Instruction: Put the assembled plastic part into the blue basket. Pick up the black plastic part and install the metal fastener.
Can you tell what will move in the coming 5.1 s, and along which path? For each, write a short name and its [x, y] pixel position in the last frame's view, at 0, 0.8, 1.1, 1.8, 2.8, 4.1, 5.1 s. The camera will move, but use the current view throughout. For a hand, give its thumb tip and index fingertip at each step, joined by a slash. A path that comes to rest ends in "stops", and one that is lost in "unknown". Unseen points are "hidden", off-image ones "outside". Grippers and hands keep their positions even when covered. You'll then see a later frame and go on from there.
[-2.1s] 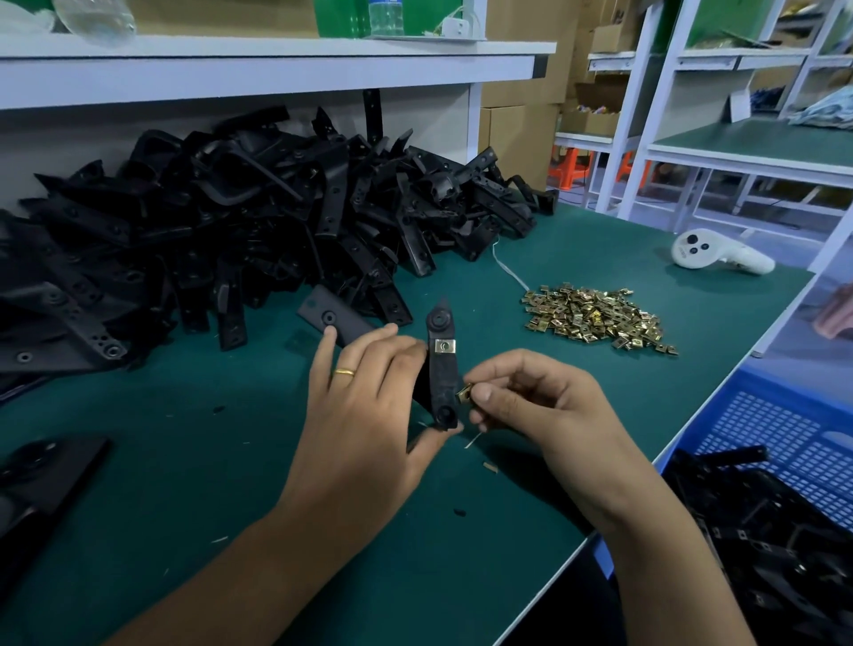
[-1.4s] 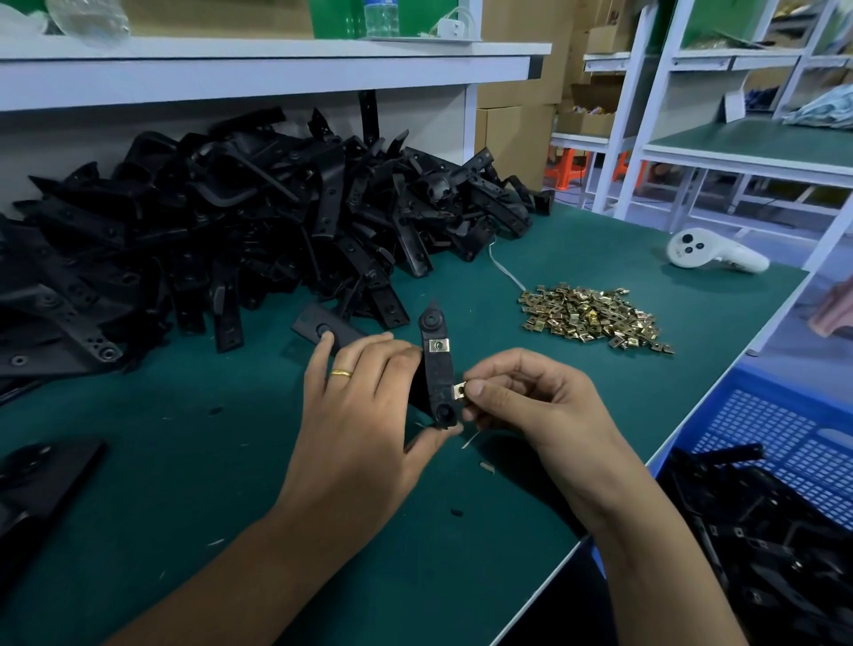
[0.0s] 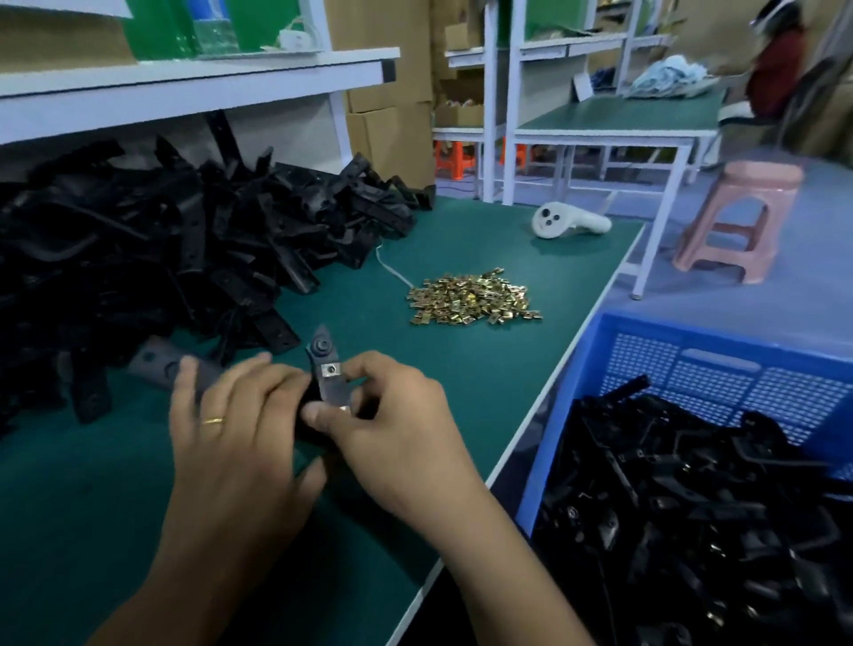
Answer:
black plastic bracket: hidden hidden hidden [199, 342] [302, 486] [323, 420] [322, 416]
left hand: [326, 443]/[293, 379] [250, 392]/[244, 369] [273, 385]/[254, 347] [221, 346]/[219, 322] [289, 422]/[239, 362] [305, 430]/[310, 343] [303, 427]/[305, 340]
right hand: [312, 410]/[338, 393] [393, 360]/[381, 382] [429, 362]/[414, 353] [446, 362]/[452, 342] [437, 352]/[443, 345] [353, 394]/[353, 379] [348, 392]/[356, 376]

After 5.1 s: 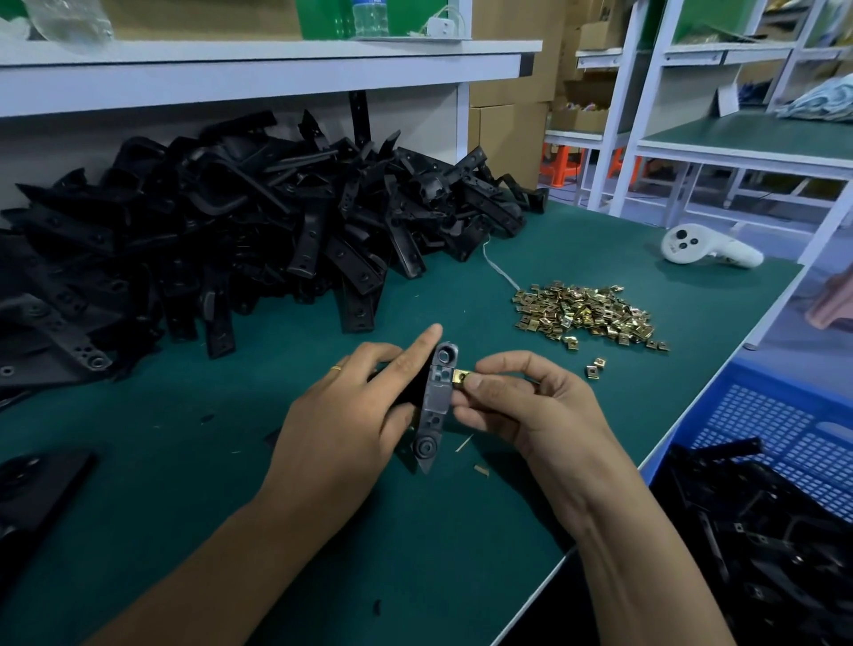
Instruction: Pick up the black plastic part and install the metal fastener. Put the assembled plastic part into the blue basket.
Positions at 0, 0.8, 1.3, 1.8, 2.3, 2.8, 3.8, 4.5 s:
black plastic bracket: [431, 404] [430, 397] [431, 400] [433, 382] [417, 366] [428, 381] [763, 281] hidden
brass clip fastener: [460, 378] [443, 371] [443, 373] [442, 350] [422, 332] [440, 354] hidden hidden
brass clip fastener: [592, 372] [595, 371] [536, 372] [456, 374] [433, 379] [430, 399] hidden hidden
left hand: [407, 409]/[432, 324] [406, 418]/[422, 345] [409, 415]/[415, 350] [407, 390]/[415, 319] [392, 376]/[392, 304] [393, 389]/[405, 323] [415, 367]/[396, 323] [381, 349]/[364, 310]
right hand: [469, 386]/[473, 371] [606, 370]/[599, 358] [593, 395]/[593, 385] [461, 381]/[460, 377] [444, 383]/[436, 379] [441, 400]/[454, 398] [740, 335]/[644, 314] [567, 369]/[559, 370]

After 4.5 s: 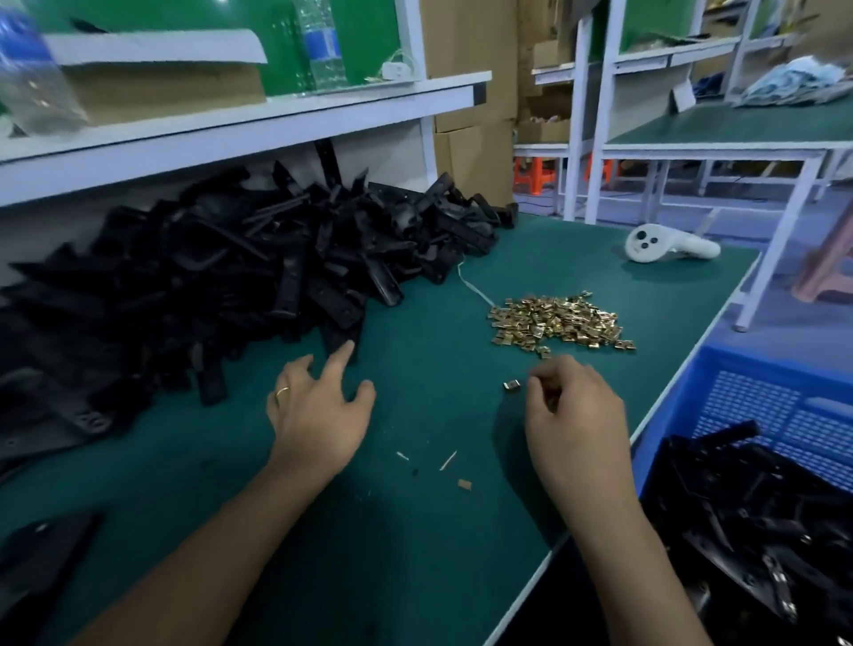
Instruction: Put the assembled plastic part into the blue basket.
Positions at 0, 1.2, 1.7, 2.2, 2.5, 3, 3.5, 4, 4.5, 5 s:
black plastic bracket: [339, 338] [394, 453] [423, 414] [429, 416] [431, 416] [433, 424] [431, 424] [425, 419] [424, 417] [405, 401]
brass clip fastener: [512, 385] hidden [481, 382] [452, 391] [454, 394] [449, 400] [445, 397] [435, 390] [433, 389] [410, 373]
brass clip fastener: [564, 370] [564, 370] [564, 370] [564, 370] [564, 370] [564, 370] [563, 378] [562, 386] [513, 387] [453, 387]
left hand: [365, 379]/[345, 343] [379, 469]/[355, 396] [405, 430]/[416, 368] [404, 431]/[412, 362] [407, 428]/[413, 363] [404, 424]/[422, 365] [413, 439]/[426, 366] [402, 438]/[415, 367] [405, 432]/[413, 364] [388, 419]/[387, 350]
right hand: [537, 379]/[530, 381] [501, 400]/[504, 395] [487, 384]/[487, 385] [454, 410]/[461, 393] [453, 413]/[461, 395] [463, 410]/[458, 394] [496, 377]/[501, 380] [555, 389]/[560, 386] [547, 395]/[556, 392] [464, 398]/[451, 381]

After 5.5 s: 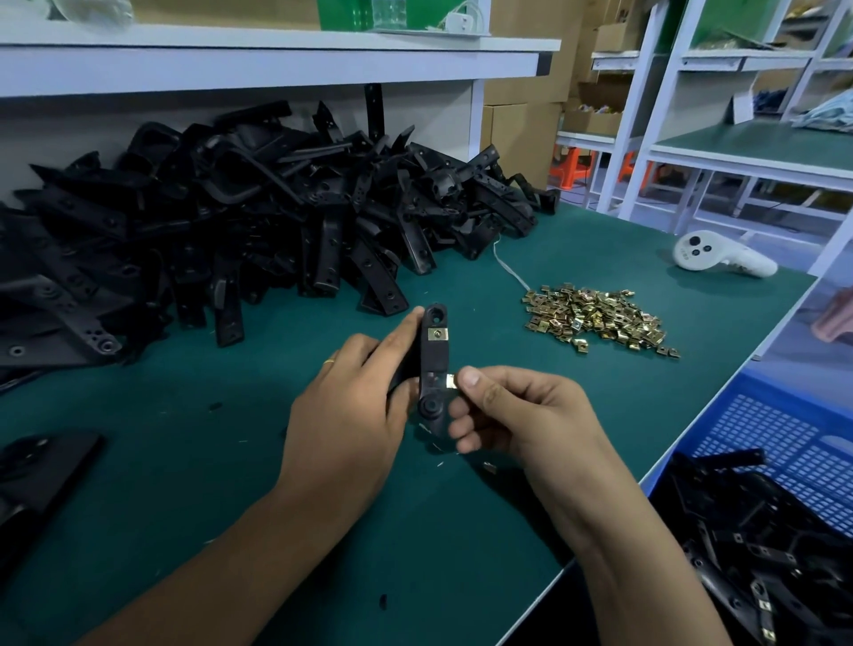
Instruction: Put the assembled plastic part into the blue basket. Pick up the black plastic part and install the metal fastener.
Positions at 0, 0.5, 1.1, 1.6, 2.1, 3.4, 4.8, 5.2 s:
black plastic bracket: [431, 365] [429, 373] [729, 341] [725, 385] hidden hidden hidden hidden
black plastic bracket: hidden hidden hidden hidden hidden [376, 293] [453, 402] [474, 388]
brass clip fastener: [452, 381] [431, 388] hidden hidden hidden hidden hidden hidden
left hand: [411, 379]/[418, 304] [403, 387]/[410, 314] [438, 360]/[411, 297] [405, 347]/[395, 325] [404, 349]/[399, 350] [399, 316]/[365, 339] [410, 402]/[439, 360] [414, 404]/[455, 373]
right hand: [461, 375]/[449, 400] [440, 376]/[436, 421] [782, 385]/[780, 369] [645, 378]/[636, 360] [660, 374]/[675, 366] [534, 363]/[553, 340] [535, 364]/[533, 358] [519, 368]/[515, 371]

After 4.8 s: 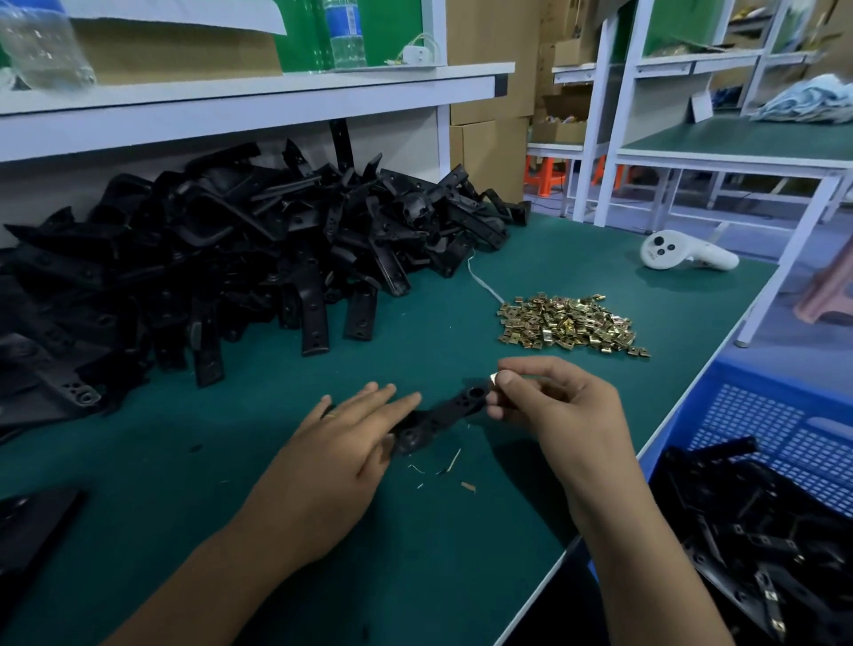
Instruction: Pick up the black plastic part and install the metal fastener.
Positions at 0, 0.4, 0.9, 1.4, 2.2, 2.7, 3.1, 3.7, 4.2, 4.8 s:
black plastic bracket: [429, 422] [449, 406] [449, 408] [447, 420] [444, 423] [441, 421] [445, 425] [443, 408] [443, 406] [442, 395]
brass clip fastener: [494, 380] [482, 383] [477, 383] [481, 404] [479, 411] [476, 408] [468, 405] [464, 384] [464, 384] [456, 373]
brass clip fastener: hidden hidden hidden hidden hidden hidden hidden [631, 353] [619, 362] [509, 393]
left hand: [387, 426]/[413, 381] [393, 428]/[430, 393] [393, 429]/[436, 398] [369, 439]/[430, 452] [373, 443]/[427, 450] [362, 450]/[413, 464] [372, 447]/[417, 462] [390, 431]/[414, 396] stops
right hand: [505, 378]/[502, 371] [490, 382]/[487, 386] [484, 389]/[482, 390] [489, 408]/[490, 405] [486, 418]/[468, 388] [481, 414]/[467, 392] [474, 405]/[473, 398] [625, 373]/[637, 349] [618, 375]/[619, 358] [516, 396]/[511, 387]

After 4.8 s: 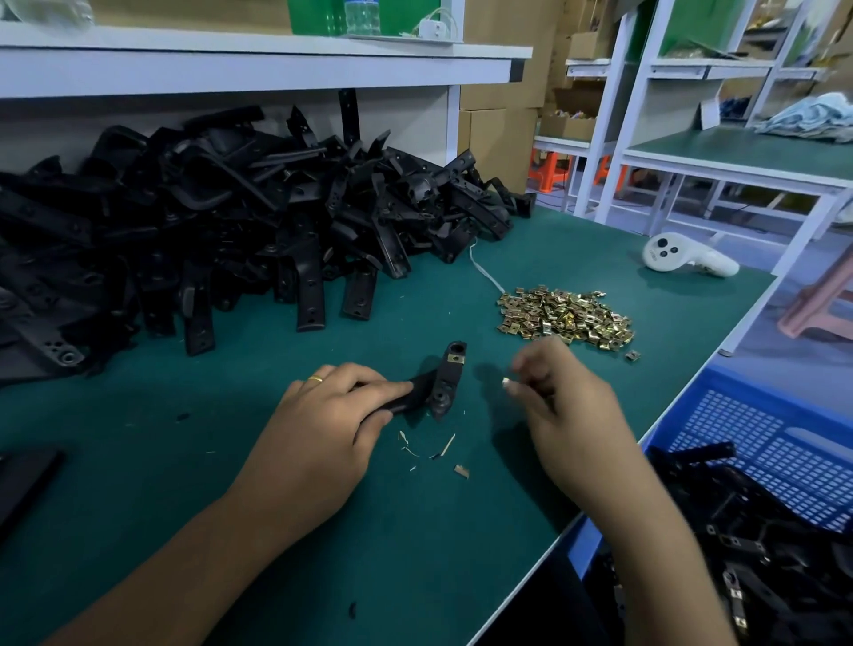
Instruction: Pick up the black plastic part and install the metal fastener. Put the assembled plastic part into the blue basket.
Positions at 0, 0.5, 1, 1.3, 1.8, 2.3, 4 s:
brass clip fastener: [456, 358] [441, 349] [447, 355] [446, 354] [450, 356] [454, 360] hidden
brass clip fastener: [508, 382] [468, 376] [452, 384] [454, 384] [451, 387] [443, 387] hidden
left hand: [383, 413]/[408, 381] [377, 406]/[399, 375] [374, 405]/[407, 379] [374, 405]/[407, 383] [375, 403]/[421, 385] [366, 411]/[411, 407] [362, 393]/[367, 368]
right hand: [515, 386]/[510, 376] [472, 380]/[478, 374] [461, 382]/[461, 392] [464, 383]/[465, 396] [459, 386]/[459, 398] [452, 384]/[457, 392] [423, 385]/[445, 406]

